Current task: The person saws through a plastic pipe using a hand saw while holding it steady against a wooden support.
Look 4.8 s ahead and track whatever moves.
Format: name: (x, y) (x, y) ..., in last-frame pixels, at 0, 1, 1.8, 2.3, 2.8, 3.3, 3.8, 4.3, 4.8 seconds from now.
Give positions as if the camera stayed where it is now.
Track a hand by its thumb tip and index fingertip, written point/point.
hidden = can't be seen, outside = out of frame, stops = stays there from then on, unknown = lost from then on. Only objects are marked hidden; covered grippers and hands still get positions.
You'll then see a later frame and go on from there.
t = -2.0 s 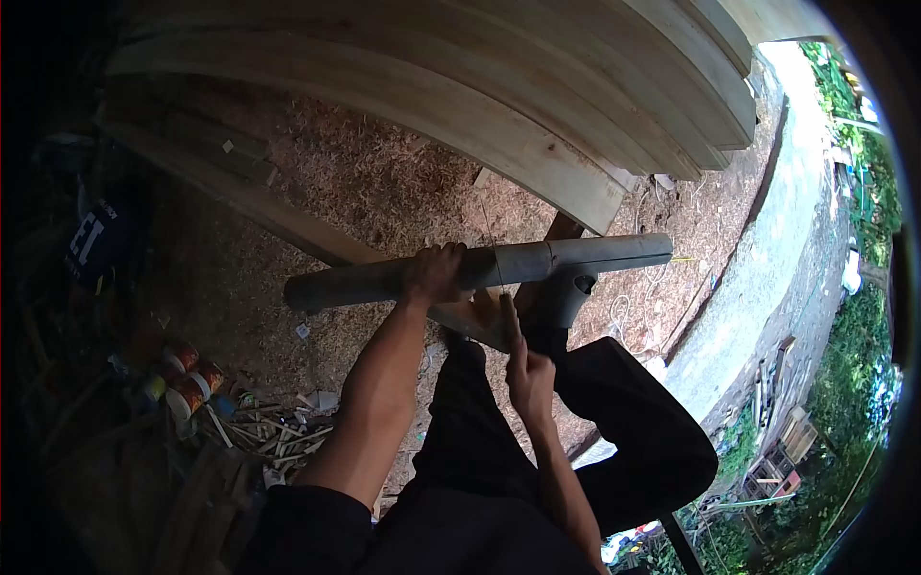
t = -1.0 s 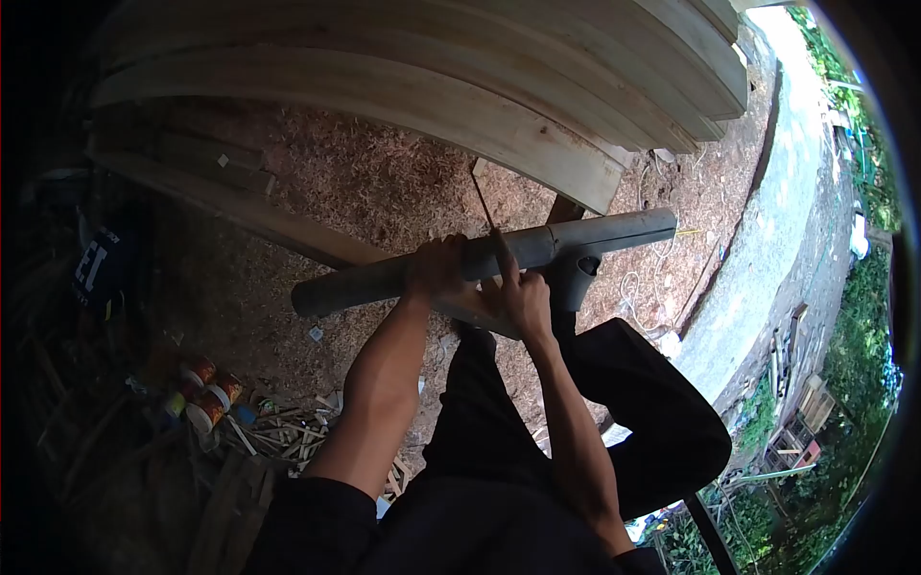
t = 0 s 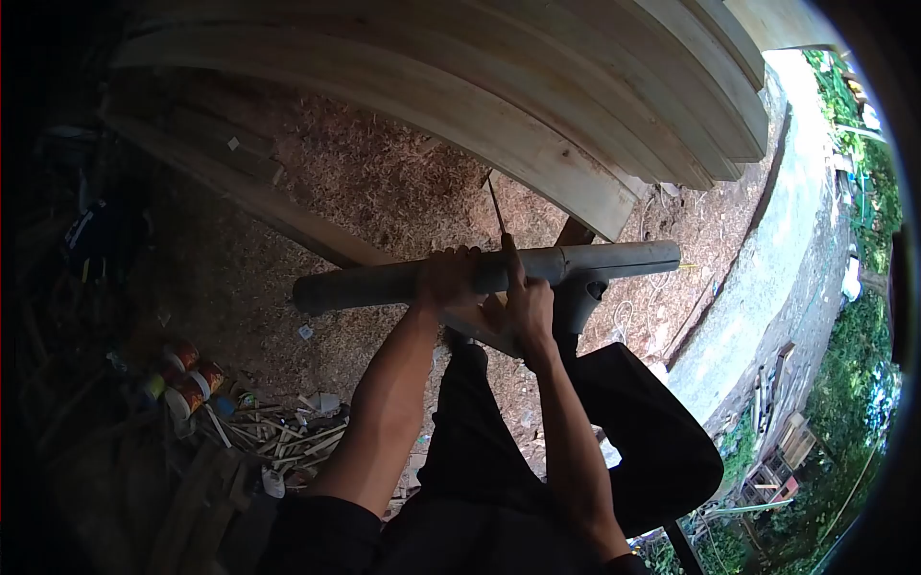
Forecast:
hand saw with wooden handle: (505, 236) (562, 318) (534, 303) (528, 294) (528, 288) (522, 267) (520, 262) (514, 247) (508, 236)
right hand: (515, 259)/(518, 295) (571, 379)/(566, 389) (541, 356)/(538, 378) (538, 340)/(532, 357) (539, 329)/(532, 343) (535, 305)/(531, 331) (534, 303)/(527, 325) (518, 284)/(518, 310) (507, 264)/(511, 285)

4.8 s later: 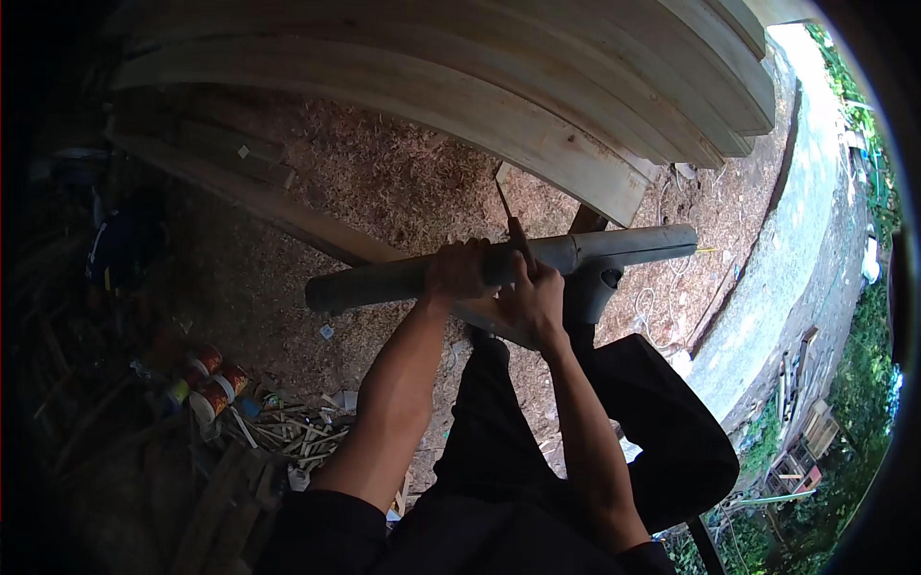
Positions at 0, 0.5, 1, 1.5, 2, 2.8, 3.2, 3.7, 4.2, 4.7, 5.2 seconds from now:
hand saw with wooden handle: (514, 226) (540, 341) (540, 339) (529, 289) (528, 260) (527, 250) (530, 260) (545, 303) (547, 313) (542, 303) (530, 270)
right hand: (514, 255)/(521, 276) (543, 409)/(544, 429) (548, 408)/(547, 430) (532, 339)/(534, 367) (534, 300)/(533, 318) (536, 290)/(534, 312) (554, 293)/(542, 327) (576, 356)/(558, 388) (566, 364)/(552, 385) (569, 358)/(552, 390) (548, 311)/(542, 340)

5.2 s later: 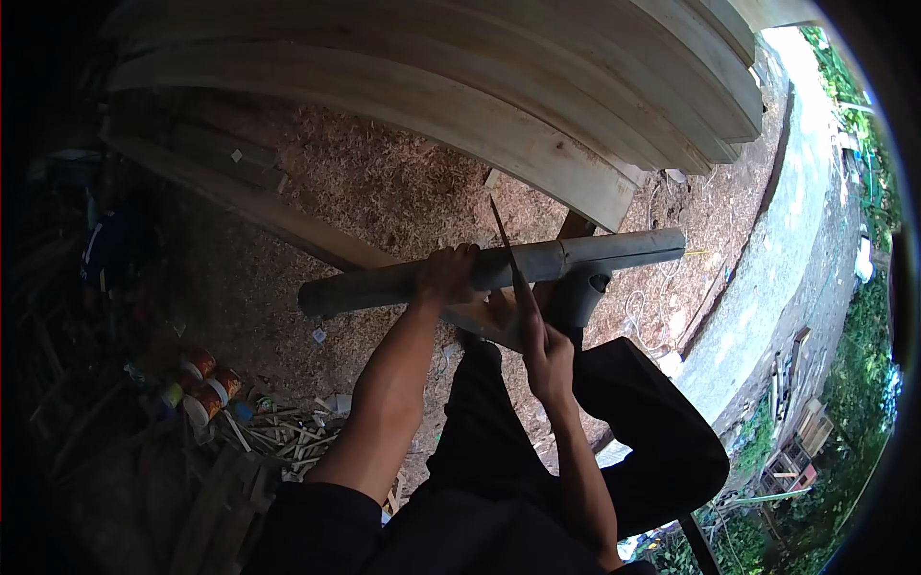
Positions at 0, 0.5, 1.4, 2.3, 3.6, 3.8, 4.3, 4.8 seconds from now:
hand saw with wooden handle: (517, 276) (506, 238) (524, 312) (524, 315) (516, 247) (530, 306) (533, 313) (529, 300)
right hand: (535, 315)/(529, 344) (519, 265)/(520, 299) (538, 370)/(532, 398) (542, 361)/(531, 386) (528, 283)/(522, 302) (536, 353)/(531, 362) (552, 371)/(537, 401) (545, 355)/(533, 376)

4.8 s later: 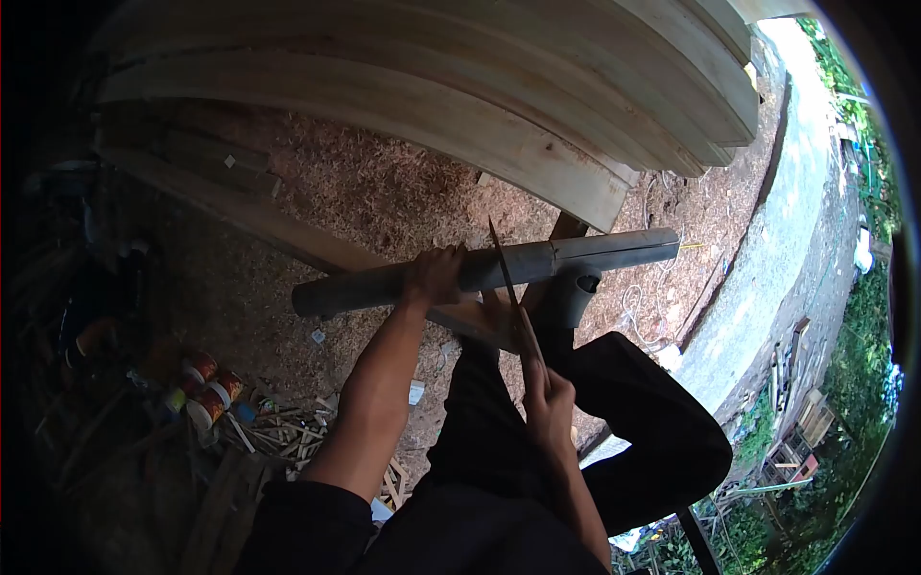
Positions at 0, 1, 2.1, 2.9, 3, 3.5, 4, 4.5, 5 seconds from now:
hand saw with wooden handle: (517, 308) (495, 242) (495, 246) (516, 322) (509, 300) (521, 346) (508, 298) (500, 269) (493, 250)
right hand: (533, 362)/(523, 382) (510, 280)/(510, 297) (508, 270)/(511, 296) (528, 378)/(523, 407) (522, 352)/(517, 381) (537, 416)/(531, 444) (523, 345)/(514, 369) (514, 301)/(510, 329) (507, 283)/(507, 308)

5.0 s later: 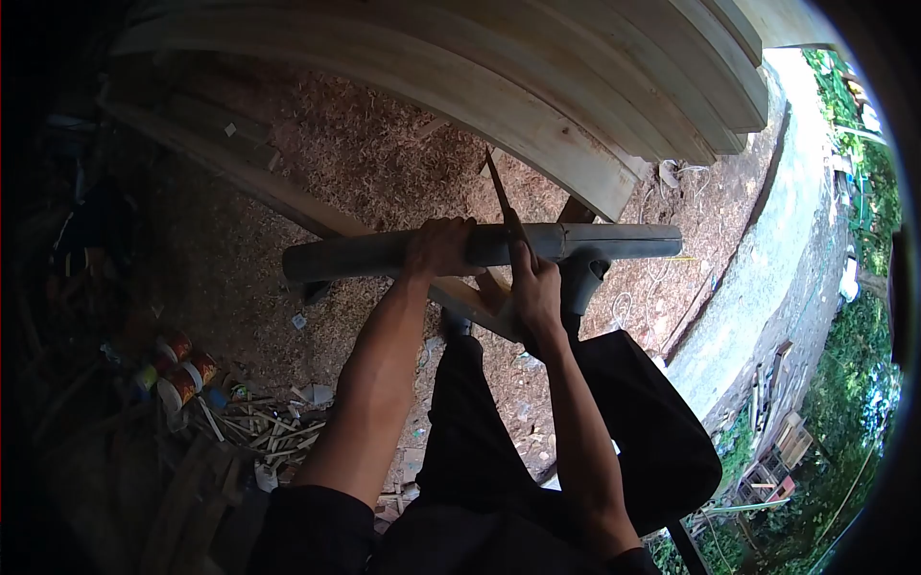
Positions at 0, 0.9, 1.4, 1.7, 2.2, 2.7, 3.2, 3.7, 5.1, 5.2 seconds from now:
hand saw with wooden handle: (509, 216) (516, 228) (530, 276) (533, 296) (511, 215) (518, 225) (517, 219) (515, 214) (516, 232) (512, 208)
left hand: (475, 272)/(466, 228) (481, 277)/(468, 234) (480, 277)/(470, 226) (465, 231)/(443, 233) (459, 222)/(441, 230) stops
right hand: (523, 250)/(518, 280) (518, 263)/(513, 285) (544, 326)/(529, 348) (542, 353)/(534, 385) (523, 254)/(520, 291) (533, 264)/(523, 298) (529, 250)/(521, 283) (524, 256)/(519, 286) (525, 284)/(520, 311) (518, 233)/(515, 264)

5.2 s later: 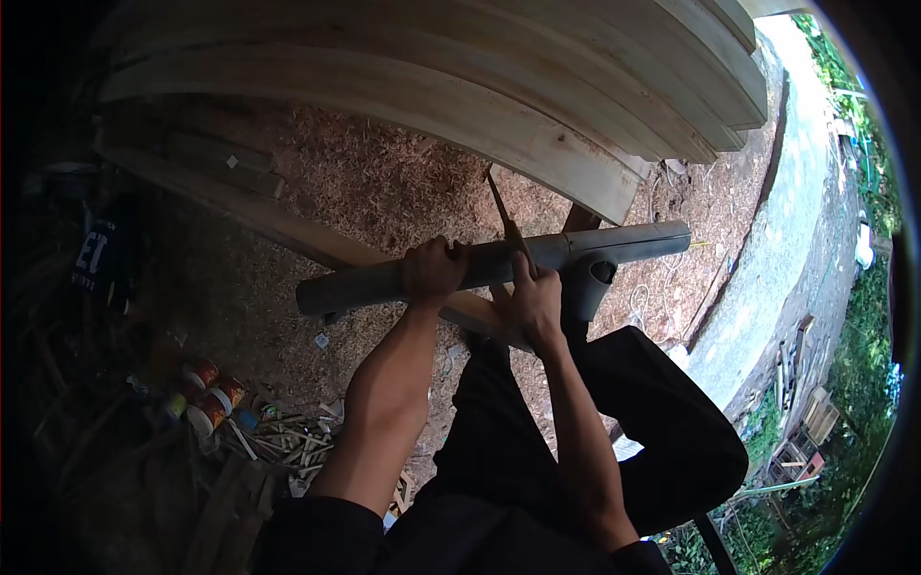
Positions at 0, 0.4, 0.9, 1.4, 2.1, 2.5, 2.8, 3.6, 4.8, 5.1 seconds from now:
hand saw with wooden handle: (511, 229) (530, 297) (538, 322) (544, 332) (529, 288) (540, 322) (514, 237) (533, 317) (528, 281) (523, 271)
left hand: (464, 245)/(447, 253) (460, 244)/(446, 249) (458, 242)/(447, 249) (460, 243)/(447, 250) (459, 243)/(446, 251) (459, 242)/(446, 249) (458, 242)/(446, 249) (457, 242)/(444, 249) (471, 289)/(465, 243) (472, 290)/(467, 244)
right hand: (519, 254)/(520, 283) (543, 353)/(537, 372) (551, 387)/(546, 414) (557, 387)/(552, 421) (538, 336)/(536, 368) (550, 373)/(544, 397) (523, 276)/(522, 302) (542, 375)/(536, 402) (539, 330)/(530, 359) (535, 322)/(525, 349)

